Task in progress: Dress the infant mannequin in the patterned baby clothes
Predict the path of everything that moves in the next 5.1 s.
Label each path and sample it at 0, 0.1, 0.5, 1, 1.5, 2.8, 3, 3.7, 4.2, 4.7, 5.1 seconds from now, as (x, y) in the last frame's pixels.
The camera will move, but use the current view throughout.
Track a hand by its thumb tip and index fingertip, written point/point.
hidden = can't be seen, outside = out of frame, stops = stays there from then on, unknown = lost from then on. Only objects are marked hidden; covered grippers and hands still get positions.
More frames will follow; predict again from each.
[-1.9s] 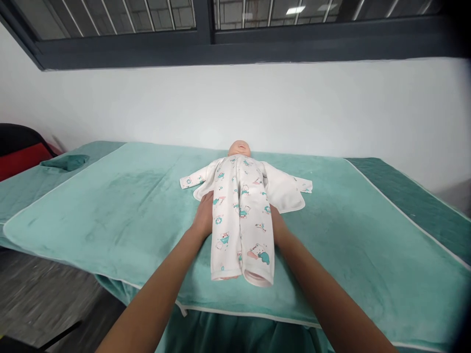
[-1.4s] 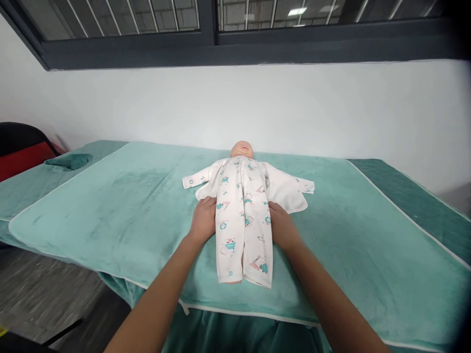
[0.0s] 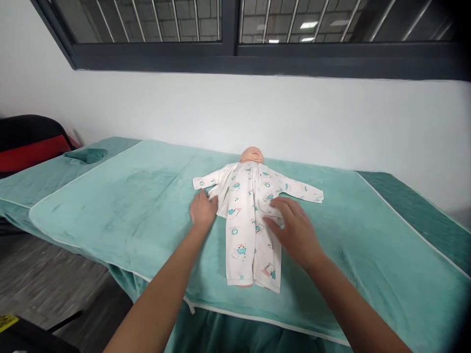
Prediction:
patterned baby shirt: (250, 183) (250, 184) (250, 183) (246, 181) (244, 184) (250, 191) (250, 191) (251, 193) stops
left hand: (215, 197)/(207, 194) (215, 196)/(209, 196) (210, 196)/(208, 197) (226, 183)/(220, 184) (247, 206)/(254, 204) (248, 162)/(247, 164) (249, 157)/(247, 160) (255, 155)/(255, 157) (253, 159)/(253, 164) stops
right hand: (268, 217)/(268, 210) (275, 216)/(274, 215) (271, 218)/(276, 227) (248, 162)/(250, 158) (248, 175)/(231, 176) (255, 164)/(265, 168) (255, 164)/(262, 172) (256, 156)/(255, 159) (256, 159)/(254, 161) (255, 160)/(253, 162) (253, 164)/(253, 164)

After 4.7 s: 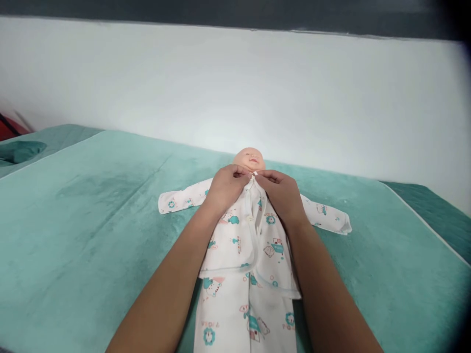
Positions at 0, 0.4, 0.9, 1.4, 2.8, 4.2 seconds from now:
left hand: (252, 176)/(253, 178) (253, 175)/(252, 177) (251, 179)/(253, 173) (251, 180)/(250, 185) (259, 195)/(256, 197) (259, 201)/(256, 197)
right hand: (257, 177)/(253, 178) (252, 183)/(253, 180) (250, 186)/(251, 178) (254, 202)/(262, 204) (260, 191)/(263, 203) (253, 207)/(258, 202)

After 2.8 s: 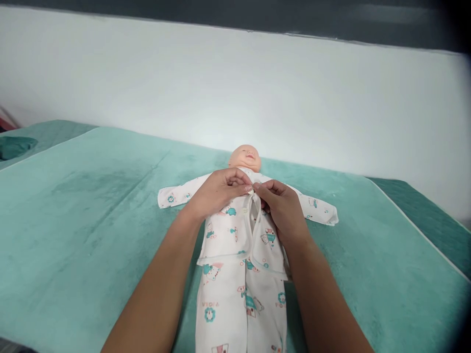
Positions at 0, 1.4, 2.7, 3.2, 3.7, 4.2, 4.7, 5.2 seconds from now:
left hand: (255, 187)/(252, 189) (255, 193)/(252, 189) (245, 220)/(244, 223) (249, 218)/(244, 220) (254, 219)/(251, 220) (253, 219)/(251, 218) (251, 221)/(249, 214) (249, 220)/(250, 219)
right hand: (255, 183)/(259, 195) (250, 198)/(254, 194) (247, 231)/(256, 238) (256, 217)/(267, 228) (252, 212)/(258, 227) (254, 217)/(255, 222) (248, 228)/(255, 218) (276, 199)/(279, 204)

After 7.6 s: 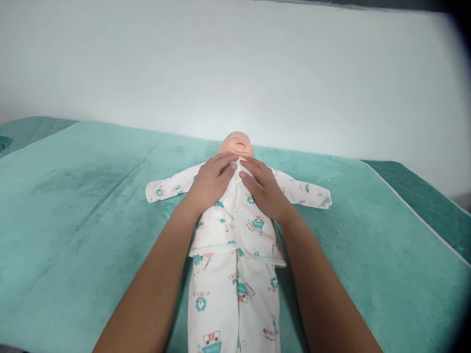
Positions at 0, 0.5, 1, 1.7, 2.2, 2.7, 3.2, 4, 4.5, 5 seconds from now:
left hand: (235, 164)/(243, 159) (234, 165)/(246, 163) (234, 165)/(244, 166) (235, 165)/(243, 158) (235, 165)/(243, 159) (231, 162)/(241, 159) (233, 165)/(243, 158) (232, 166)/(244, 161) (235, 165)/(243, 165) (241, 173)/(245, 175)
right hand: (242, 174)/(237, 162) (251, 174)/(247, 165) (249, 175)/(243, 165) (248, 175)/(240, 164) (249, 175)/(245, 165) (261, 172)/(250, 169) (249, 176)/(247, 162) (246, 177)/(243, 160) (259, 172)/(250, 175) (257, 173)/(245, 183)

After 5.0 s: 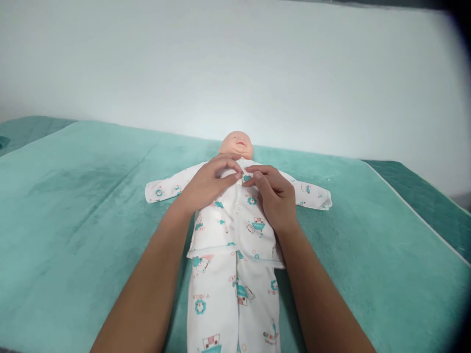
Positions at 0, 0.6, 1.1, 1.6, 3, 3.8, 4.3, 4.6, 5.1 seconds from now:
patterned baby shirt: (237, 211) (239, 212) (232, 213) (235, 211) hidden (233, 218) (235, 220) (235, 226) (236, 244)
left hand: (241, 174)/(245, 176) (240, 173)/(246, 175) (240, 172)/(244, 175) (234, 165)/(241, 164) (185, 270)/(190, 272) (146, 194)/(150, 174) (140, 197)/(146, 177) (151, 202)/(153, 178) (161, 221)/(149, 201)
right hand: (257, 174)/(245, 185) (249, 187)/(238, 195) (271, 170)/(257, 186) (273, 169)/(261, 180) (259, 301)/(262, 255) (317, 199)/(319, 190) (325, 200)/(324, 191) (312, 199)/(310, 188) (306, 228)/(316, 208)

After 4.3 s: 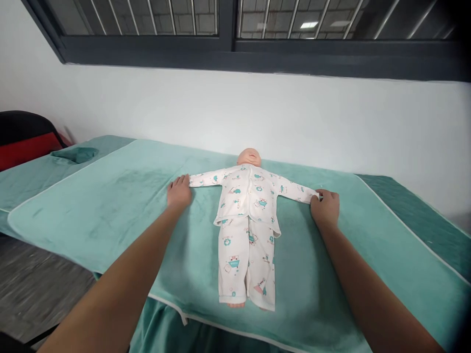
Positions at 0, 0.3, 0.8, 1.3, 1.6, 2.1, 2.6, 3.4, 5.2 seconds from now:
patterned baby shirt: (249, 193) (248, 194) (250, 197) (250, 197) (250, 197) (250, 197) (247, 187) (254, 179) (253, 186)
patterned baby pants: (247, 262) (247, 262) (247, 262) (247, 254) (246, 243) (245, 247) (250, 244) stops
left hand: (185, 187)/(188, 175) (192, 190)/(193, 175) (199, 200)/(192, 188) (239, 314)/(236, 279) (230, 288)/(236, 273) (221, 293)/(227, 286) (229, 192)/(229, 189) (236, 185)/(237, 180) unknown
right hand: (316, 196)/(316, 191) (304, 195)/(304, 188) (299, 213)/(308, 202) (266, 314)/(274, 286) (267, 291)/(265, 278) (280, 309)/(275, 311) unknown

